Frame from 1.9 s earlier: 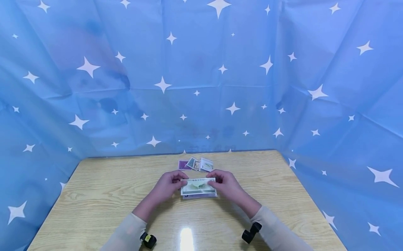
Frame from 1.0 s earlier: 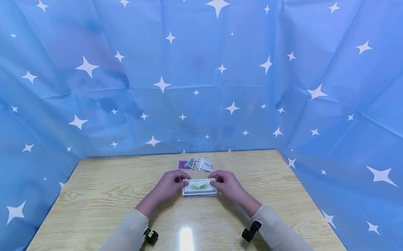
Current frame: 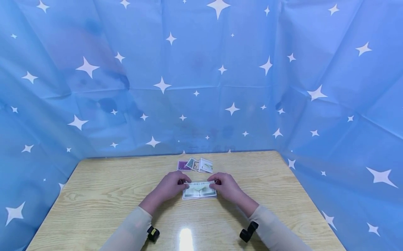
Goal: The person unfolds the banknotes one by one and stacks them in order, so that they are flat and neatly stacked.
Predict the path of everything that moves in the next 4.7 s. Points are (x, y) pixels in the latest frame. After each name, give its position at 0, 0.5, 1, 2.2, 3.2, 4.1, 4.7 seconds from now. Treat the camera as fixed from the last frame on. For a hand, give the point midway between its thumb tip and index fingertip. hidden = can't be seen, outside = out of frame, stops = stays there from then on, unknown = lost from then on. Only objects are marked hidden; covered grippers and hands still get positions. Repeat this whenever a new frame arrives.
left hand: (194, 185) (194, 186) (194, 187) (197, 178) (209, 162) stops
right hand: (213, 184) (213, 186) (213, 186) (217, 180) (215, 165) (214, 167) (217, 163)

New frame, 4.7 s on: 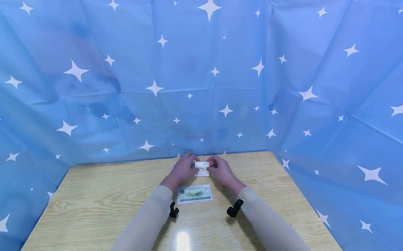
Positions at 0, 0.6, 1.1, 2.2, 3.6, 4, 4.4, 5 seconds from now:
white and pale olive banknote: (202, 169) (200, 173) (197, 181) (193, 192) (192, 194) (192, 194) (192, 192) (198, 191)
left hand: (204, 166) (201, 168) (198, 176) (193, 187) stops
right hand: (212, 165) (210, 169) (207, 176) (203, 187) (202, 190) (203, 189) stops

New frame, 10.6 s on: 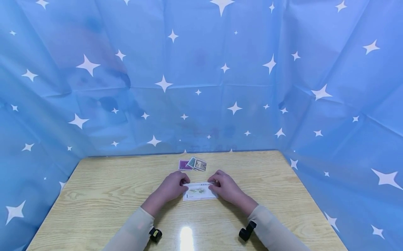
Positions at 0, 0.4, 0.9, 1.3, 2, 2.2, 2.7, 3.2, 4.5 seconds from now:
left hand: (193, 186) (193, 185) (188, 172) (186, 164) (188, 165) (187, 166) (187, 165) (186, 163) (183, 157)
right hand: (213, 185) (213, 184) (204, 172) (193, 164) (190, 166) (190, 166) (189, 165) (190, 165) (189, 156)

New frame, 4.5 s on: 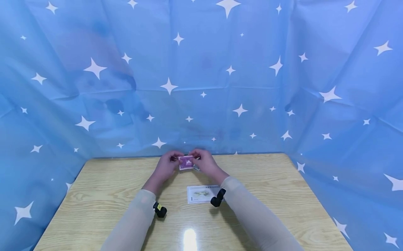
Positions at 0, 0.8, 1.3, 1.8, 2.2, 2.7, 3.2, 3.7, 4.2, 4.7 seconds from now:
magenta banknote: (186, 162) (195, 174) (202, 182) (205, 189) stops
left hand: (188, 159) (197, 169) (203, 178) (206, 184) (207, 185) (206, 184) (207, 186) (206, 186) (203, 186) (199, 185)
right hand: (194, 158) (203, 169) (210, 178) (213, 183) (213, 184) (213, 185) (217, 188) (216, 187) (215, 186) (221, 183)

